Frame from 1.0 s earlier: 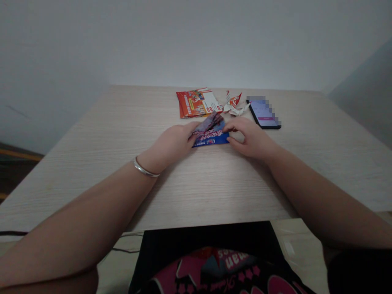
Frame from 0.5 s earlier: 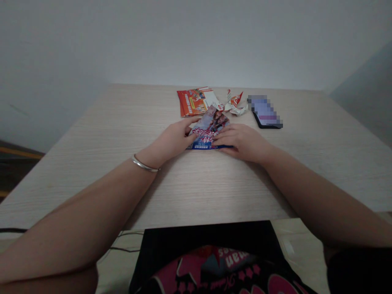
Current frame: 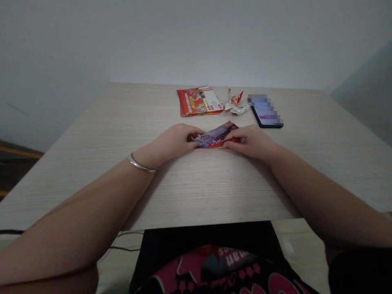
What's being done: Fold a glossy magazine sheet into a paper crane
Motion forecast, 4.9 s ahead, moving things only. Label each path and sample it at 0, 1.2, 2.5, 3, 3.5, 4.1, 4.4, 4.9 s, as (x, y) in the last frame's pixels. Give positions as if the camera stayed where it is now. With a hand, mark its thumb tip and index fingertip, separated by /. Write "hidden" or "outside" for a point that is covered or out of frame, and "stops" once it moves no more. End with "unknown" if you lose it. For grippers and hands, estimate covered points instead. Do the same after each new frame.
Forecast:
colorful glossy magazine sheet: (216, 137) (215, 134) (215, 133) (219, 130) (220, 130) (221, 132) (220, 125) (217, 126)
left hand: (200, 143)/(208, 137) (201, 144)/(197, 144) (203, 145)/(198, 143) (202, 146)/(200, 149) (199, 149)/(204, 151) (192, 137)/(201, 136) (202, 148)/(205, 147) (205, 154)/(209, 146)
right hand: (223, 145)/(219, 147) (223, 139)/(225, 140) (225, 147)/(223, 144) (227, 143)/(221, 143) (220, 146)/(211, 146) (219, 146)/(209, 146) (218, 144)/(210, 144) (218, 142)/(215, 141)

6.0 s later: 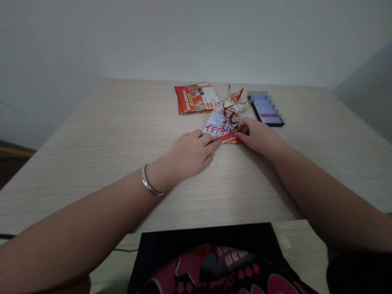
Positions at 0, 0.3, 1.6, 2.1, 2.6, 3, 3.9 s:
right hand: (235, 134)/(237, 133) (235, 134)/(238, 136) (225, 140)/(227, 137) (223, 138)/(222, 134) (225, 139)/(227, 141) stops

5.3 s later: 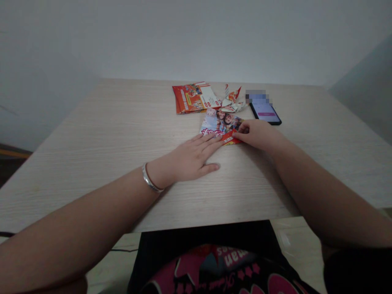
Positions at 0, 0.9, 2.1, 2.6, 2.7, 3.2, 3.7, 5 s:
right hand: (231, 135)/(238, 137) (224, 143)/(231, 132) (240, 145)/(251, 143) (236, 143)/(239, 140) (230, 143)/(230, 141) (223, 135)/(220, 136) (219, 137)/(215, 138) (240, 130)/(236, 130)

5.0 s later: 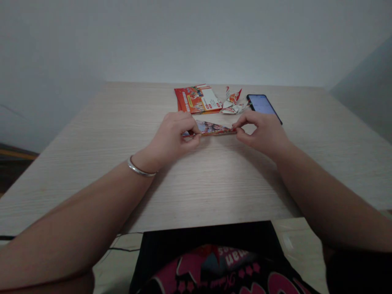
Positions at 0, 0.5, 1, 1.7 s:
left hand: (196, 135)/(195, 139) (192, 132)/(193, 134) (206, 139)/(203, 142) (195, 140)/(195, 142)
right hand: (237, 131)/(234, 130) (235, 125)/(229, 125) (216, 139)/(212, 139) (231, 133)/(230, 134)

